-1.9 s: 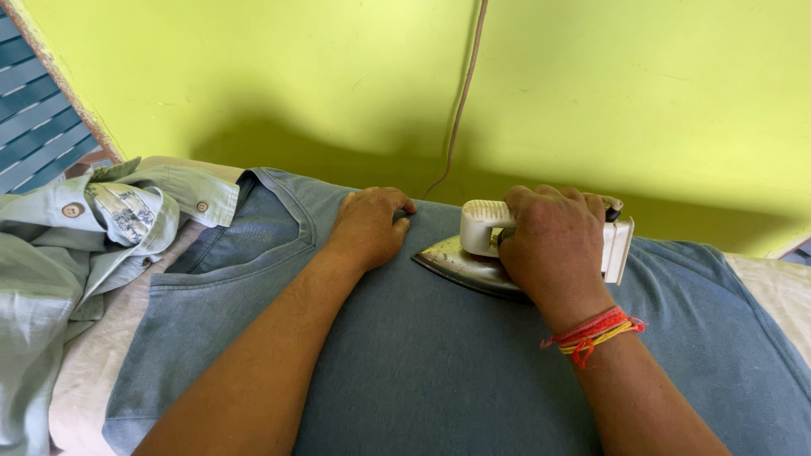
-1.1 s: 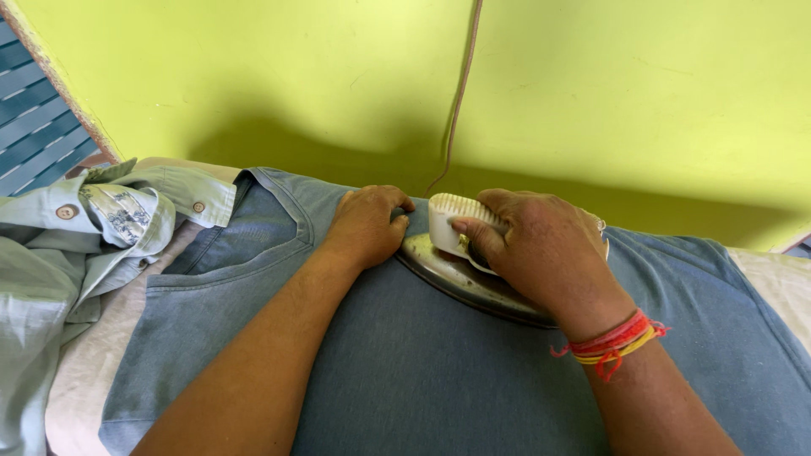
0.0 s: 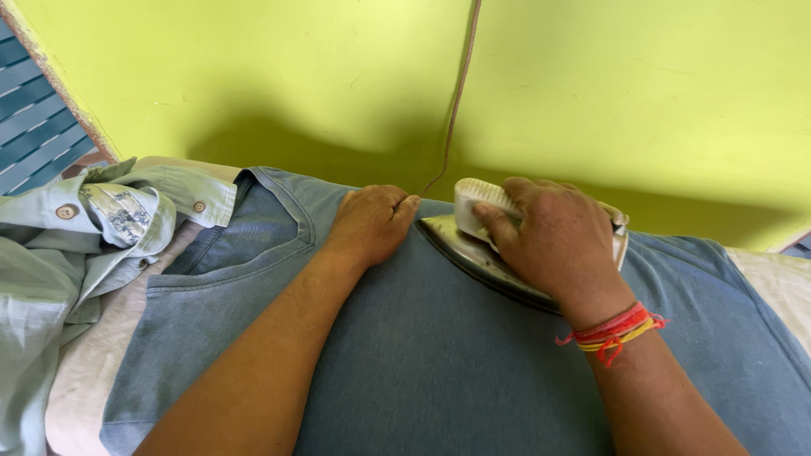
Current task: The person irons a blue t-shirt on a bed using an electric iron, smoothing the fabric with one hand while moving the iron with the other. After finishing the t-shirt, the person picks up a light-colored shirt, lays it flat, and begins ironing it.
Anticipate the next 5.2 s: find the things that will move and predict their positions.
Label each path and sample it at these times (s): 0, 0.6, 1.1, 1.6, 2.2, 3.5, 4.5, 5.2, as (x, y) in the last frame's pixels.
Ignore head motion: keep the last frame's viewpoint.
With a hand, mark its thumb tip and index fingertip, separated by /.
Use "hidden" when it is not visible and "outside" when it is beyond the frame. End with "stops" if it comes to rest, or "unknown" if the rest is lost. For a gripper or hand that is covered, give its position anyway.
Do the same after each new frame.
white electric iron: (501, 251) (496, 247) (495, 246) (487, 251) (471, 255) (471, 245) (509, 338) outside
left hand: (415, 198)/(406, 210) (414, 190)/(401, 212) (416, 195)/(401, 217) (380, 215)/(390, 203) (376, 207)/(383, 188) (389, 197)/(387, 186) (408, 334)/(378, 273) outside/(335, 370)
right hand: (481, 208)/(507, 193) (464, 215)/(494, 195) (468, 210)/(490, 189) (479, 206)/(491, 181) (461, 217)/(473, 184) (460, 209)/(472, 181) (487, 297)/(519, 283) (456, 413)/(530, 397)

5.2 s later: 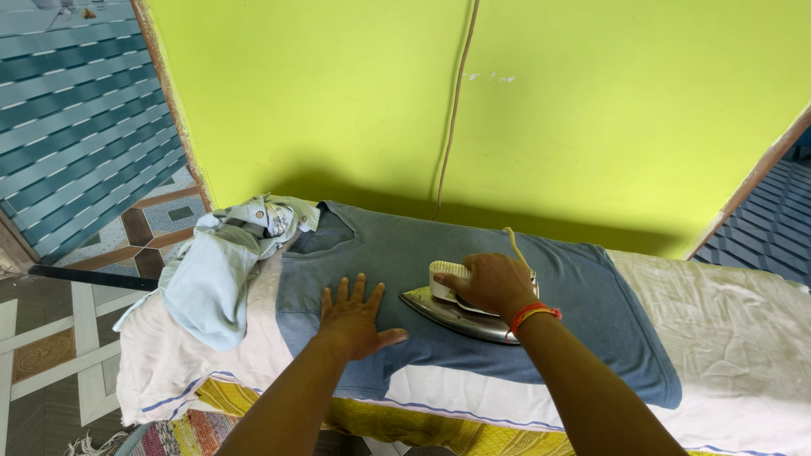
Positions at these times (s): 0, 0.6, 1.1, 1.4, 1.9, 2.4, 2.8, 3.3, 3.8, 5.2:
white electric iron: (469, 304) (470, 296) (395, 285) (348, 275) (315, 262) (350, 270) (351, 266) (422, 278) (507, 287) (506, 287)
blue t-shirt: (469, 345) (469, 345) (469, 345) (469, 345) (469, 345) (469, 345) (469, 345) (472, 258) (499, 314) (384, 155)
left hand: (407, 336)/(380, 282) (359, 328)/(330, 270) (332, 328)/(299, 271) (324, 318)/(283, 267) (328, 316)/(283, 268) (328, 328)/(288, 264) (331, 338)/(290, 267) (317, 289)/(291, 272) (385, 256)/(364, 265) (337, 65)/(346, 75)
right hand: (435, 275)/(469, 283) (444, 259)/(479, 281) (373, 251)/(411, 270) (331, 244)/(371, 261) (299, 231)/(343, 251) (338, 239)/(376, 258) (332, 237)/(373, 253) (396, 253)/(435, 269) (477, 260)/(512, 272) (478, 263)/(513, 274)

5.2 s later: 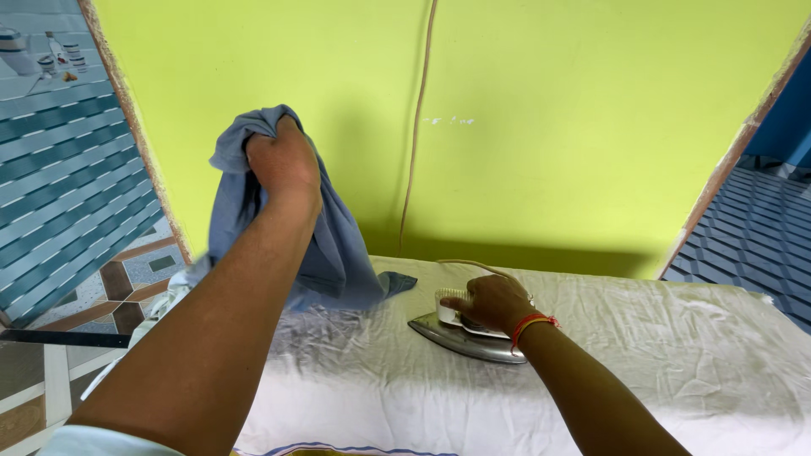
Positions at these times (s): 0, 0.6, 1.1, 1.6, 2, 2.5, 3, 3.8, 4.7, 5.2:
blue t-shirt: (310, 228) (446, 202) (705, 233) (797, 371) (671, 329) hidden hidden hidden hidden hidden
pale blue button-up shirt: (158, 310) (158, 310) (158, 310) (158, 310) (158, 310) (193, 300) (165, 200) (206, 319) (203, 329) (252, 295)
left hand: (287, 122)/(297, 130) (420, 161)/(427, 168) (644, 232)/(616, 218) (513, 261)/(498, 240) (302, 258)/(287, 239) (212, 305)/(213, 286) (223, 273)/(163, 217) (105, 220)/(134, 217) (177, 256)/(198, 259) (161, 206)/(195, 214)
right hand: (445, 302)/(481, 309) (451, 208)/(452, 195) (721, 208)/(714, 212) (676, 330)/(682, 313) (376, 240)/(387, 222) (227, 287)/(251, 287) (212, 142)/(217, 94) (281, 200)/(289, 190) (286, 233)/(297, 218) (306, 242)/(293, 238)

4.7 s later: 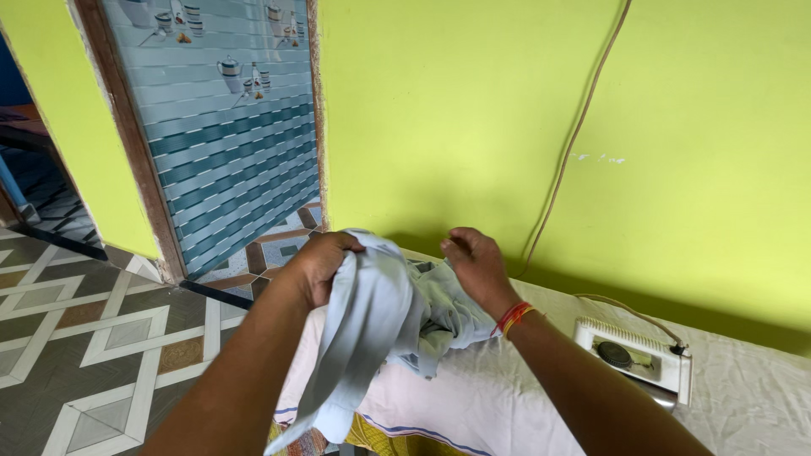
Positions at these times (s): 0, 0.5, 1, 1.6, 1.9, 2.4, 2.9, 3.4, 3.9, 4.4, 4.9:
pale blue button-up shirt: (380, 310) (424, 291) (428, 321) (322, 229) (281, 258) (393, 246) (368, 221) (306, 205) (291, 177) (349, 245) (347, 190)
left hand: (359, 247)/(373, 253) (355, 204)/(373, 215) (404, 301)/(368, 241) (295, 215)/(252, 207) (346, 245)/(299, 213) (364, 306)/(324, 275) (318, 251)/(284, 244) (244, 199)/(242, 205) (233, 144)/(225, 141) (284, 215)/(284, 220) (306, 115)/(309, 140)
right hand: (443, 243)/(449, 232) (465, 254)/(451, 248) (454, 327)/(472, 334) (400, 221)/(409, 177) (449, 185)/(435, 177) (466, 203)/(450, 195) (438, 195)/(420, 186) (507, 128)/(497, 126) (538, 169)/(534, 172) (583, 230)/(581, 231) (613, 202)/(610, 201)

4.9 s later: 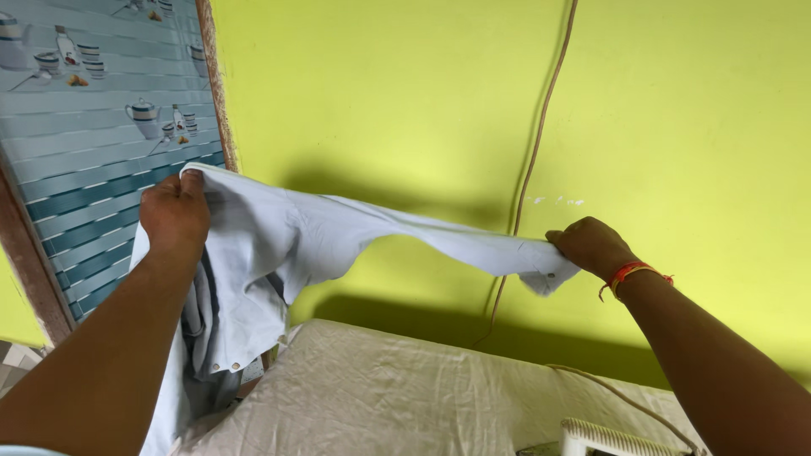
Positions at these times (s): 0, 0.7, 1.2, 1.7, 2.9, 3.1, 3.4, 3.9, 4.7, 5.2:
white electric iron: (615, 443) (615, 443) (615, 443) (615, 443) (615, 443) outside outside outside outside outside
pale blue button-up shirt: (260, 253) (257, 311) (335, 389) (317, 397) (320, 402) (320, 402) (320, 402) (320, 402) (328, 399) (316, 404)
left hand: (192, 170)/(200, 199) (173, 267)/(197, 258) (301, 448)/(286, 421) (425, 430)/(412, 398) (421, 427)/(408, 406) (423, 427)/(409, 405) (423, 429)/(422, 406) (443, 435)/(442, 416) (446, 430)/(436, 411) (389, 444)/(394, 438)
right hand: (564, 247)/(560, 245) (598, 276)/(589, 285) (605, 363)/(599, 356) (586, 382)/(585, 366) (570, 417)/(565, 384) (553, 442)/(546, 419) (660, 433)/(641, 414) (750, 451)/(734, 432) (674, 420)/(664, 414) outside

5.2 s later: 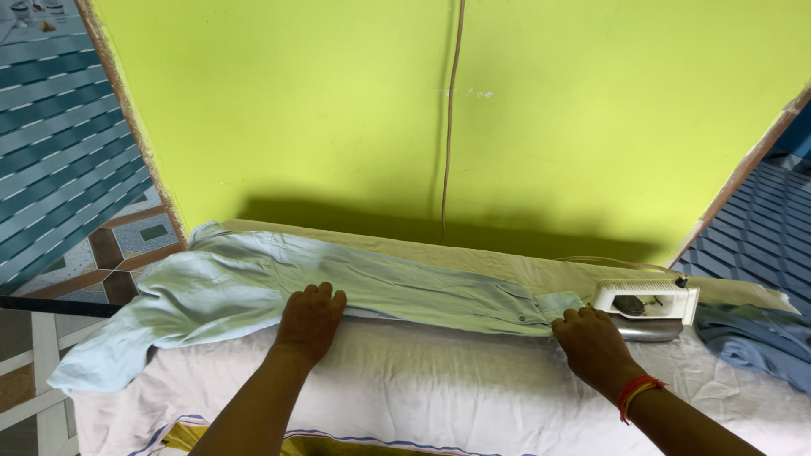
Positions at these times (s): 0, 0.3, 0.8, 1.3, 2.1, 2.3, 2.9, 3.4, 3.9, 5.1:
white electric iron: (641, 309) (641, 309) (641, 305) (667, 288) (433, 299) stops
left hand: (328, 313)/(332, 308) (303, 320)/(306, 320) (342, 316)/(336, 312) (366, 319)/(353, 300) (348, 320)/(336, 300) (303, 321)/(302, 296) (305, 322)/(301, 315) (301, 327)/(301, 326) (331, 324)/(331, 320) (357, 322)/(356, 326)
right hand: (577, 337)/(568, 337) (572, 341)/(570, 343) (613, 283)/(606, 259) (652, 276)/(672, 261) (426, 282)/(430, 270) (429, 276)/(431, 267) stops

